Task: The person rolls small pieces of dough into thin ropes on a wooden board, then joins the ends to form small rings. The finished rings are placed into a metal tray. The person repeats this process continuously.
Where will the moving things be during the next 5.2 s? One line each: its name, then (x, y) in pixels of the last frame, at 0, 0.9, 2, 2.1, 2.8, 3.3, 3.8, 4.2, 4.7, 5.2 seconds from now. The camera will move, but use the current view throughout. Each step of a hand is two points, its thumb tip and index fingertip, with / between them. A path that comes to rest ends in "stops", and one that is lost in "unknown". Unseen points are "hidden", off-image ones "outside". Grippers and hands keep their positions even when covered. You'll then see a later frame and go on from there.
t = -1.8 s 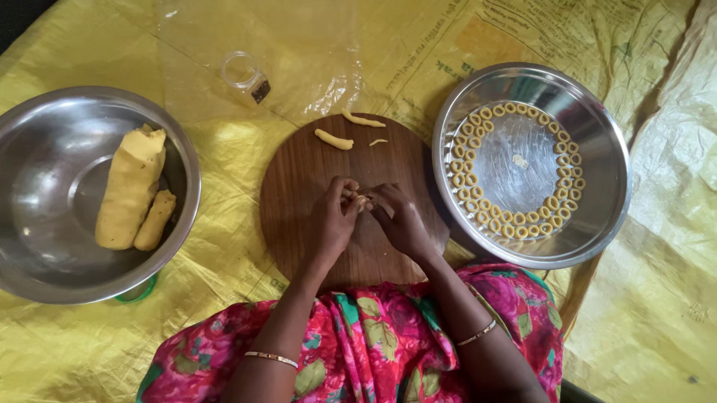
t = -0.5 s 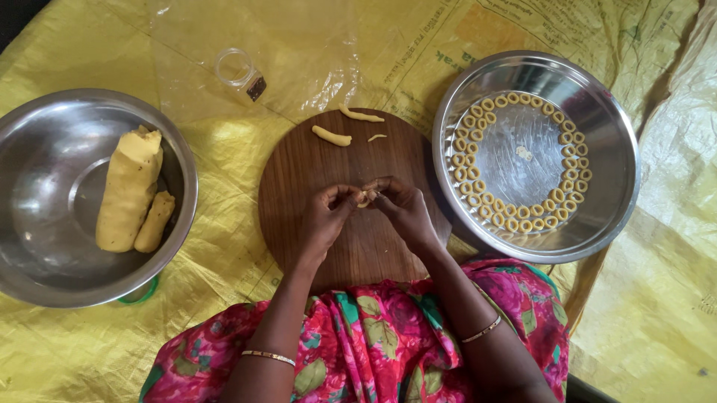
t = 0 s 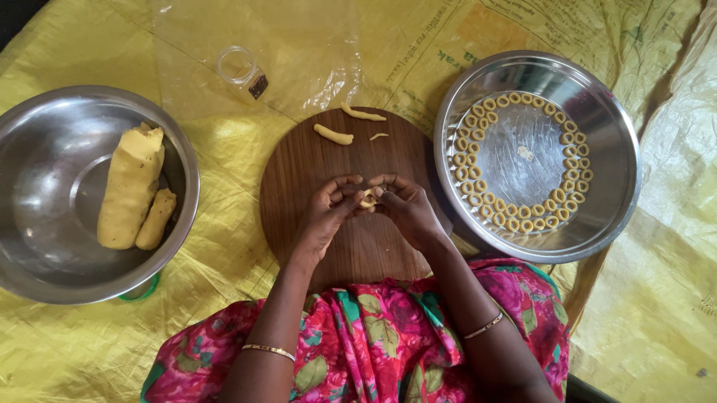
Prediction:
small dough ring: (369, 198) (365, 190) (402, 159) (464, 143) (508, 129) (507, 130) hidden hidden hidden hidden
thin curved dough scrap: (379, 135) (379, 135) (379, 135) (379, 135) (379, 135) (379, 135) (379, 135) (379, 135) (379, 135) (362, 123)
left hand: (359, 195)/(359, 181) (356, 190)/(353, 178) (362, 192)/(349, 170) (361, 192)/(352, 174) (360, 196)/(359, 183) (360, 192)/(358, 180) (353, 190)/(351, 177) (337, 174)/(335, 159) (332, 168)/(333, 154) (324, 165)/(324, 151)
right hand: (379, 190)/(371, 184) (377, 190)/(369, 188) (414, 166)/(420, 163) (453, 139)/(455, 131) (515, 111)/(515, 114) (518, 114)/(517, 112) (523, 109)/(520, 102) (381, 196)/(379, 186) (387, 145)/(380, 136) (366, 125)/(365, 120)

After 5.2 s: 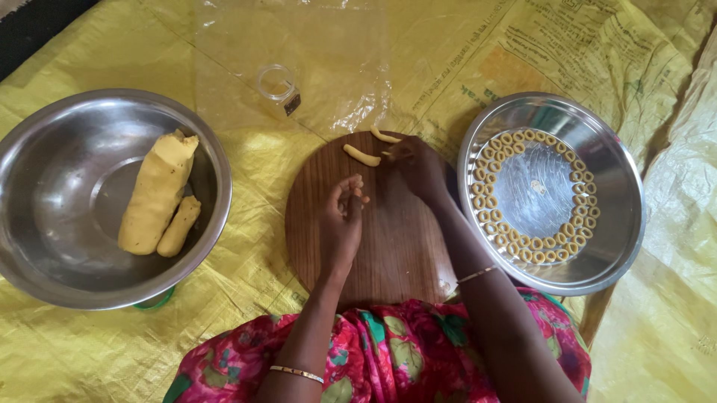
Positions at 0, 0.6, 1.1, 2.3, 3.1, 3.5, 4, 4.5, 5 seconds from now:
yellow dough rope: (362, 156) (368, 201) hidden (365, 229) (379, 212) (401, 230) (386, 211) (390, 206) (389, 228)
left hand: (360, 193)/(359, 179) (347, 189)/(347, 179) stops
right hand: (396, 157)/(396, 151) (393, 219)/(383, 201) (358, 202)/(365, 162) (363, 246)/(364, 210) (380, 221)/(386, 182) (391, 279)/(389, 235) (361, 229)/(369, 191) (347, 230)/(348, 193) (347, 272)/(349, 233)

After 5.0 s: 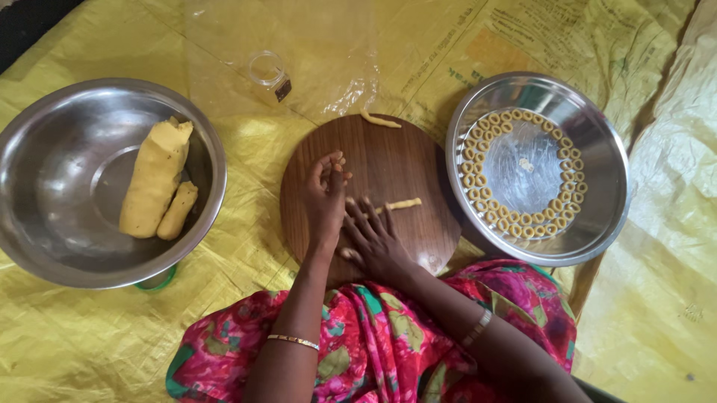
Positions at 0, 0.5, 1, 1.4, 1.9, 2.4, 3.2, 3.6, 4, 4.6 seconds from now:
yellow dough rope: (383, 208) (369, 172) (374, 203) (377, 203) (375, 204) (378, 201) (382, 207) (377, 182) (382, 204) (374, 178)
right hand: (343, 251)/(345, 213) (318, 190)/(322, 136) (377, 202)/(375, 180) (419, 185)/(417, 168) (406, 191)/(414, 177) (415, 207)/(412, 183) (417, 222)/(423, 188) (384, 176)/(395, 142) (405, 225)/(413, 187) (360, 175)/(367, 142)

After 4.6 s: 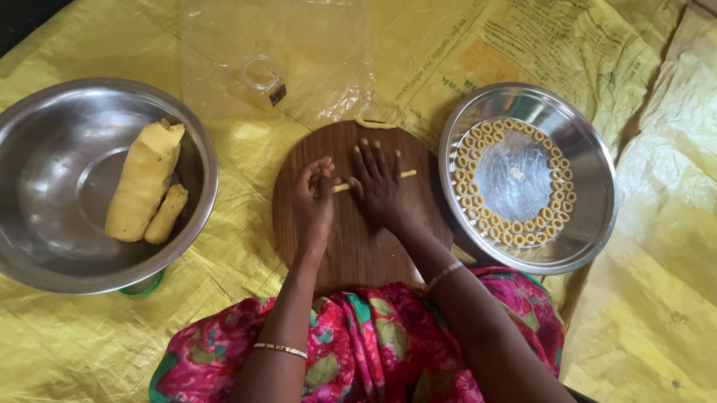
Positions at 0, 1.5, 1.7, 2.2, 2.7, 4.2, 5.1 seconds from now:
yellow dough rope: (365, 182) (365, 188) (360, 179) (367, 202) (357, 205) (357, 209) (356, 211)
short dough rope: hidden hidden hidden hidden hidden (396, 198) (375, 160)
left hand: (327, 170)/(328, 160) (322, 165)/(323, 155) (321, 166)/(321, 155) (321, 164)/(321, 153) (312, 163)/(313, 154) (357, 201)/(358, 197) (346, 186)/(342, 170)
right hand: (351, 179)/(358, 147) (318, 216)/(317, 182) (313, 186)/(306, 156) (313, 245)/(311, 204) (309, 254)/(305, 220) (373, 214)/(368, 201) (382, 150)/(383, 140)

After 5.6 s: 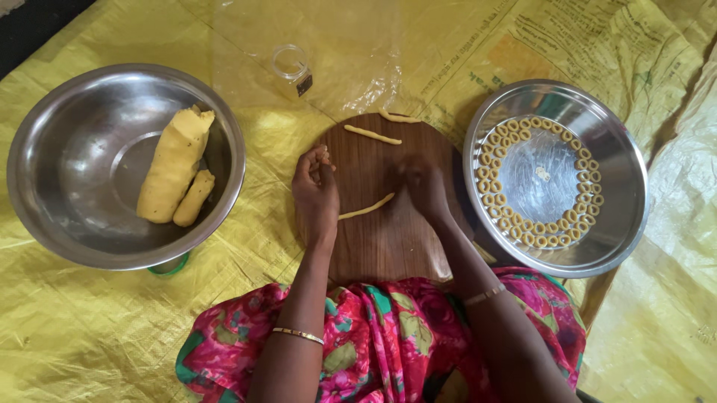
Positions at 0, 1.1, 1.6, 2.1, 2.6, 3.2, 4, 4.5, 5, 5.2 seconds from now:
yellow dough rope: (363, 210) (363, 210) (383, 198) (392, 202) (386, 185) (387, 187) (388, 198) (383, 187) (391, 212) (386, 194)
steel tray of dough rings: (555, 178) (600, 176) stops
left hand: (325, 157)/(325, 147) (321, 165)/(321, 154) (347, 169)/(347, 157) (347, 165)/(347, 153) (346, 168)/(345, 155) (348, 167)/(347, 154) (346, 164)/(345, 152) (342, 164)/(343, 152) stops
right hand: (409, 170)/(402, 165) (507, 196)/(516, 182) (412, 211)/(418, 178) (425, 224)/(432, 191) (389, 198)/(403, 162) (383, 208)/(399, 172) (373, 234)/(384, 193) (346, 207)/(357, 167) (357, 264)/(361, 219) (343, 227)/(352, 186)

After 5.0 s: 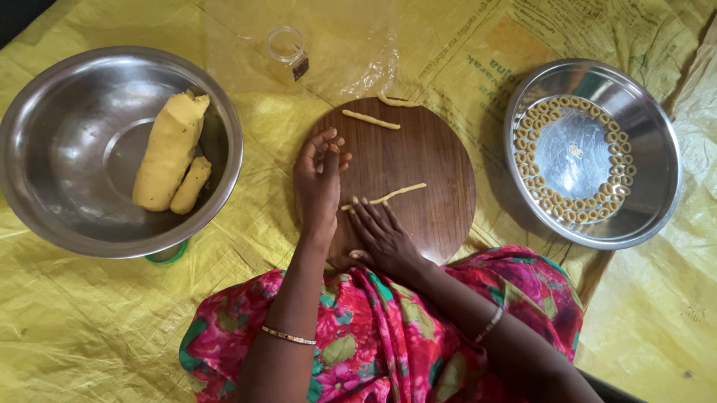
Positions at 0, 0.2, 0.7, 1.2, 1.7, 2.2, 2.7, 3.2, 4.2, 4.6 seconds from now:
yellow dough rope: (384, 198) (381, 181) (381, 186) (377, 197) (375, 196) (383, 186) (378, 188) (393, 175) (403, 167) (405, 164)
left hand: (335, 147)/(334, 134) (331, 146)/(331, 135) (336, 146)/(335, 134) (335, 146)/(335, 133) (329, 146)/(329, 136) (352, 186)/(347, 166) (364, 171)/(365, 161) (339, 148)/(340, 136) (310, 136)/(311, 123) (316, 136)/(318, 123)
right hand: (350, 250)/(354, 205) (336, 213)/(344, 172) (331, 225)/(342, 183) (333, 246)/(335, 211) (323, 247)/(320, 211) (419, 193)/(413, 170) (419, 194)/(418, 182) (412, 175)/(411, 163) (466, 158)/(465, 151) (368, 197)/(384, 160)

